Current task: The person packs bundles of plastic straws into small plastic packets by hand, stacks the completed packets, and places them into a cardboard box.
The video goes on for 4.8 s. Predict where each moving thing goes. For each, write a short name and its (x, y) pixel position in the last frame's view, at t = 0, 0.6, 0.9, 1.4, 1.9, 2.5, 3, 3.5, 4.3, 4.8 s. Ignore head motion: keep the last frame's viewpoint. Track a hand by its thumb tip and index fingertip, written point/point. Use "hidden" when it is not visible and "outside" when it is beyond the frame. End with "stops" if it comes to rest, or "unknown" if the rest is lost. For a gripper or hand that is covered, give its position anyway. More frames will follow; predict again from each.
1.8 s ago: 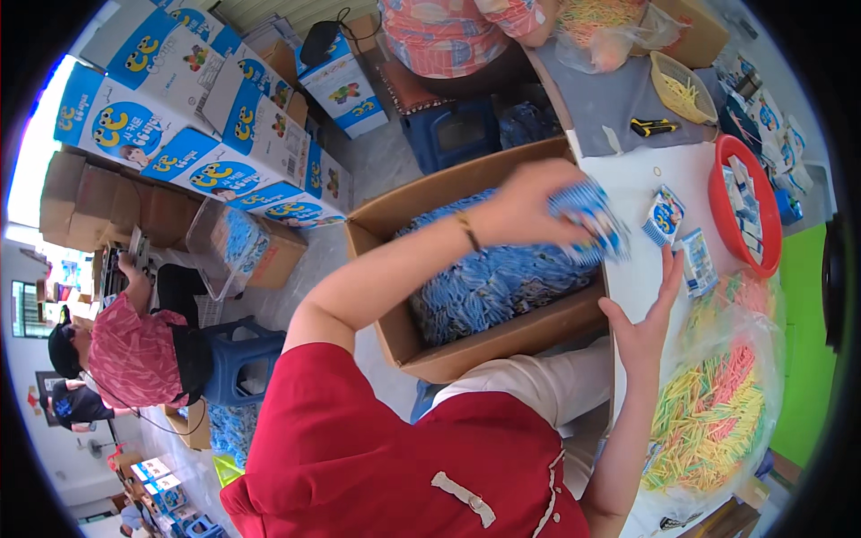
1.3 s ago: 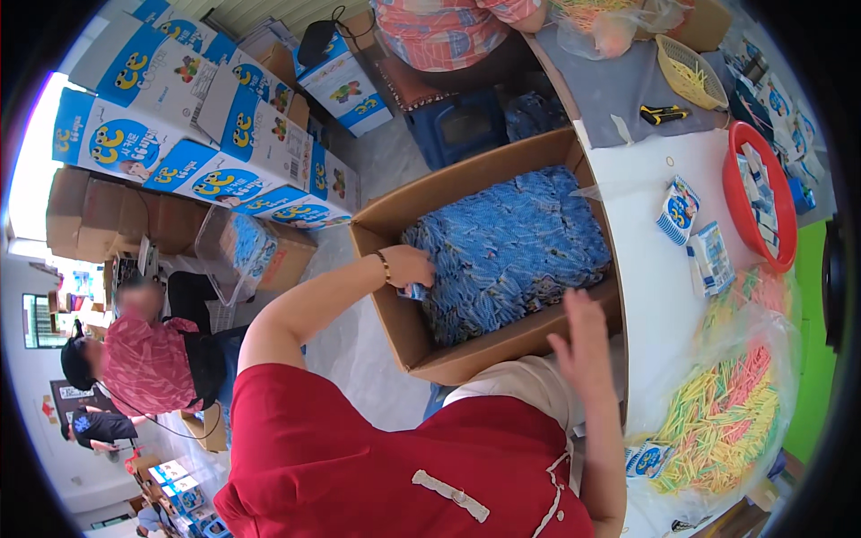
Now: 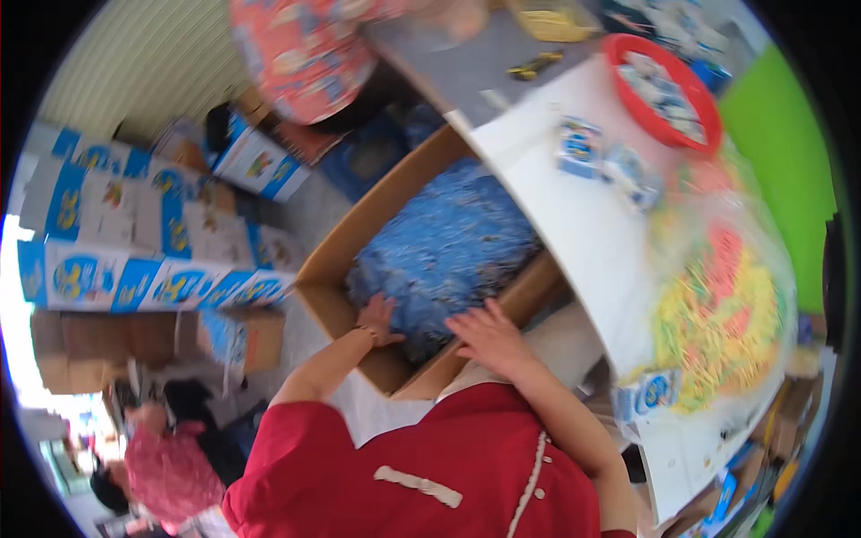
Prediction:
blue and white plastic packet: (647, 394) (683, 396) (690, 389) (718, 344) (720, 333) (763, 340) (747, 344) (728, 355) (721, 363) (719, 371)
bundle of plastic straws: hidden hidden hidden hidden hidden (815, 353) (793, 366) (802, 387) stops
left hand: (394, 344)/(386, 298) (718, 402)/(719, 393) (725, 408)/(721, 402) (767, 369)/(767, 364) (770, 346)/(768, 344) (794, 347)/(796, 348) (784, 355)/(786, 355) (768, 368)/(770, 366) (761, 375)/(761, 374) (761, 381)/(761, 381)
right hand: (458, 353)/(448, 322) (696, 470)/(688, 463) (727, 434)/(724, 433) (785, 394)/(781, 394) (802, 315)/(794, 334) (812, 353)/(810, 346) (793, 361)/(790, 354) (807, 383)/(802, 376) (800, 374)/(791, 372) (801, 380)/(791, 378)

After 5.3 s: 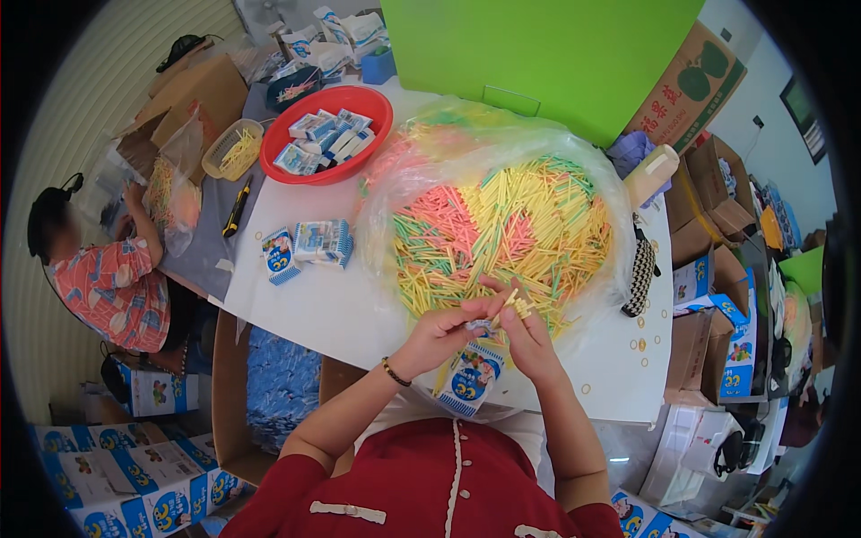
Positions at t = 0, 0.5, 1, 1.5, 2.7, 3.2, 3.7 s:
blue and white plastic packet: (480, 325) (473, 302) (481, 317) (469, 307) (476, 295) (479, 301) (458, 294)
bundle of plastic straws: (515, 305) (500, 288) (529, 278) (530, 291) (495, 276) (509, 283) hidden
left hand: (478, 333)/(487, 320) (472, 310)/(485, 288) (482, 323)/(491, 319) (470, 319)/(472, 311) (485, 307)/(496, 286) (490, 308)/(499, 290) (460, 295)/(465, 274)
right hand: (500, 307)/(485, 311) (490, 292)/(477, 283) (507, 285)/(494, 283) (526, 283)/(511, 282) (507, 278)/(486, 264) (497, 287)/(489, 259) (511, 253)/(521, 249)

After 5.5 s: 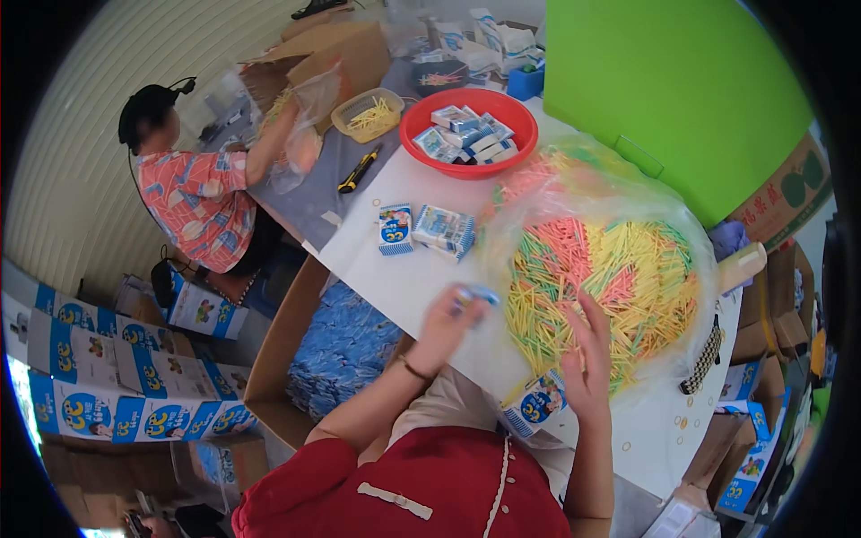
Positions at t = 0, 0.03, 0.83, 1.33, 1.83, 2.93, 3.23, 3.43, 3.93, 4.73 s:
blue and white plastic packet: (475, 297) (460, 289) (427, 246) stops
blue and white plastic packet: (537, 402) (537, 402) (543, 390) (549, 331) (552, 352) (546, 323) (544, 339) (551, 340) (552, 343) (559, 337)
bundle of plastic straws: hidden hidden hidden hidden hidden (646, 320) (646, 326) (642, 334) (631, 335) (606, 332)
left hand: (486, 307)/(485, 289) (472, 291)/(467, 277) (593, 362)/(581, 352) (593, 324)/(589, 321) (602, 329)/(610, 322) (575, 325)/(582, 323) (571, 338)/(577, 332) (573, 342)/(578, 337) (570, 348)/(576, 343) (575, 350)/(587, 333)
right hand: (559, 349)/(561, 313) (569, 348)/(569, 313) (649, 361)/(647, 358) (660, 336)/(661, 325) (685, 274)/(686, 257) (640, 317)/(634, 312) (644, 322)/(636, 316) (643, 328)/(633, 321) (625, 333)/(613, 328) (595, 337)/(595, 319)

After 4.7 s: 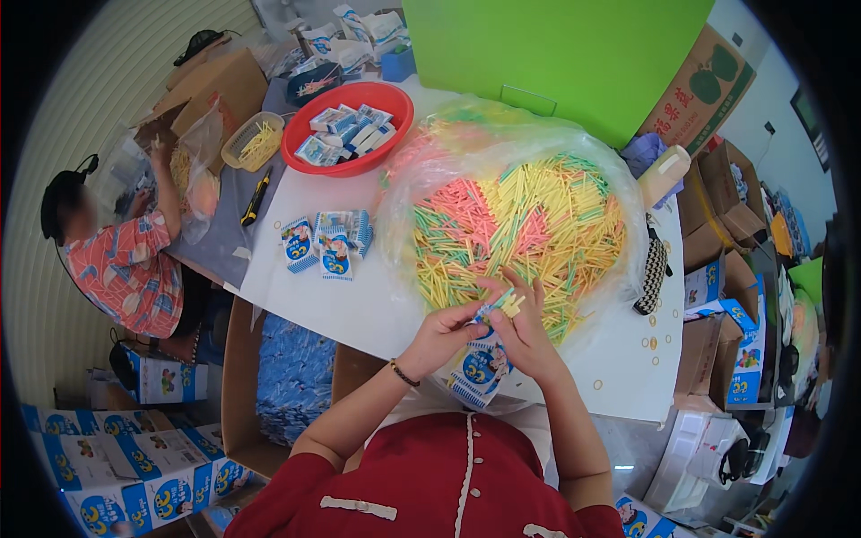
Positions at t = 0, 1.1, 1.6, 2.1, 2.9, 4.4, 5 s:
blue and white plastic packet: (487, 313) (327, 260) stops
blue and white plastic packet: (480, 370) (480, 370) (480, 359) (451, 321) (474, 306) (493, 317) (479, 299)
bundle of plastic straws: hidden hidden hidden hidden (592, 239) (530, 305) hidden
left hand: (484, 328)/(493, 308) (315, 267)/(310, 259) (494, 344)/(485, 337) (464, 305)/(473, 294) (476, 296)/(497, 290) (489, 336)/(496, 321) (461, 320)/(467, 284)
right hand: (493, 312)/(490, 291) (492, 311)/(489, 292) (519, 356)/(511, 357) (614, 224)/(615, 209) (588, 236)/(585, 222) (514, 309)/(499, 304) (497, 313)/(501, 304)

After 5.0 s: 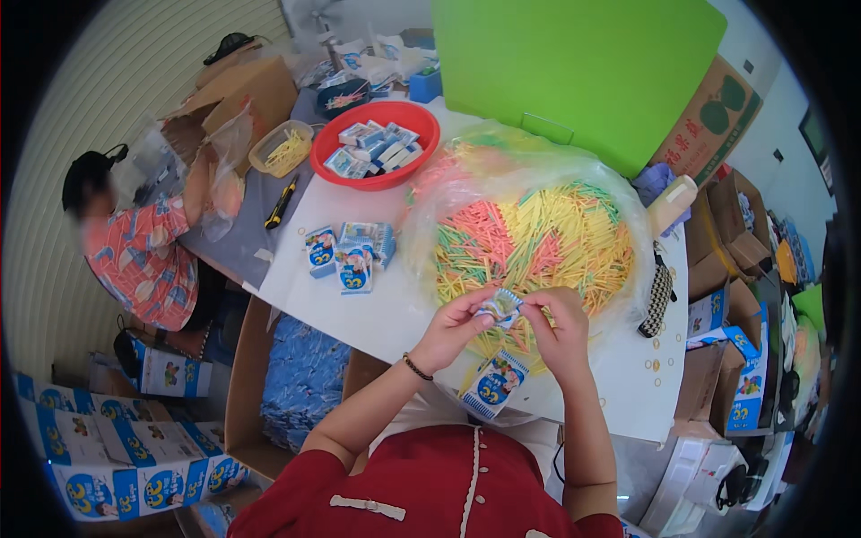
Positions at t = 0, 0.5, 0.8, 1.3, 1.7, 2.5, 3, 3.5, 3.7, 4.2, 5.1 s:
blue and white plastic packet: (499, 308) (359, 269) stops
blue and white plastic packet: (494, 383) (494, 383) (494, 383) (487, 328) (476, 324) (523, 304) (502, 290) (522, 308) (518, 309) (508, 328) (513, 326)
bundle of plastic straws: hidden hidden hidden hidden hidden (565, 276) (596, 277) (575, 289) (585, 297) (566, 311) (558, 304)
left hand: (490, 316)/(497, 285) (346, 270)/(342, 262) (450, 303)/(441, 294) (507, 328)/(506, 320) (484, 310)/(494, 303) (526, 294)/(540, 290) (505, 280)/(515, 275) (520, 291)/(537, 289) (524, 293)/(537, 292) (521, 314)/(529, 314) (516, 330)/(522, 325)
right hand: (524, 308)/(527, 300) (503, 318)/(503, 309) (557, 341)/(552, 339) (561, 343)/(559, 338) (585, 273)/(580, 255) (554, 277)/(547, 267) (605, 265)/(599, 258) (562, 287)/(558, 279) (569, 291)/(564, 282) (586, 293)/(577, 289) (543, 307)/(532, 301)

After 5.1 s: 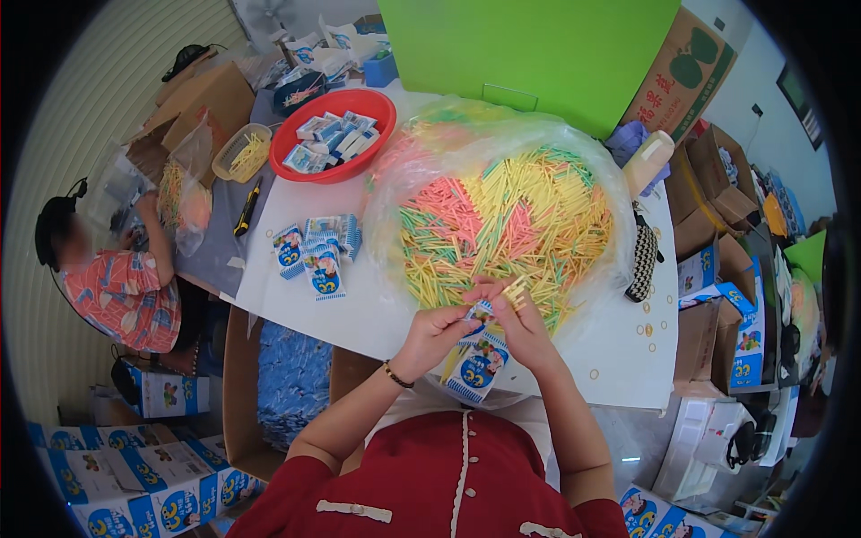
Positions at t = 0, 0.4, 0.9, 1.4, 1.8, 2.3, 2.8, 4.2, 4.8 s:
blue and white plastic packet: (479, 316) (486, 271) (456, 274) (313, 276) (326, 279) stops
blue and white plastic packet: (476, 369) (476, 369) (476, 369) (476, 369) (477, 368) (426, 305) (458, 320) (480, 291) (480, 298)
bundle of plastic straws: (513, 293) (501, 257) hidden hidden hidden hidden hidden hidden hidden
left hand: (473, 325)/(480, 317) (481, 287)/(493, 270) (431, 293)/(440, 272) (296, 282)/(281, 277) (473, 361)/(462, 354) (439, 309)/(442, 301) (452, 316)/(466, 308) (481, 293)/(492, 288) (477, 303)/(482, 299)
right hand: (495, 298)/(484, 292) (494, 276)/(486, 247) (462, 287)/(466, 275) (519, 307)/(507, 312) (504, 356)/(495, 371) (546, 324)/(551, 299) (551, 296)/(549, 283) (550, 266)/(537, 265) (558, 264)/(535, 266)

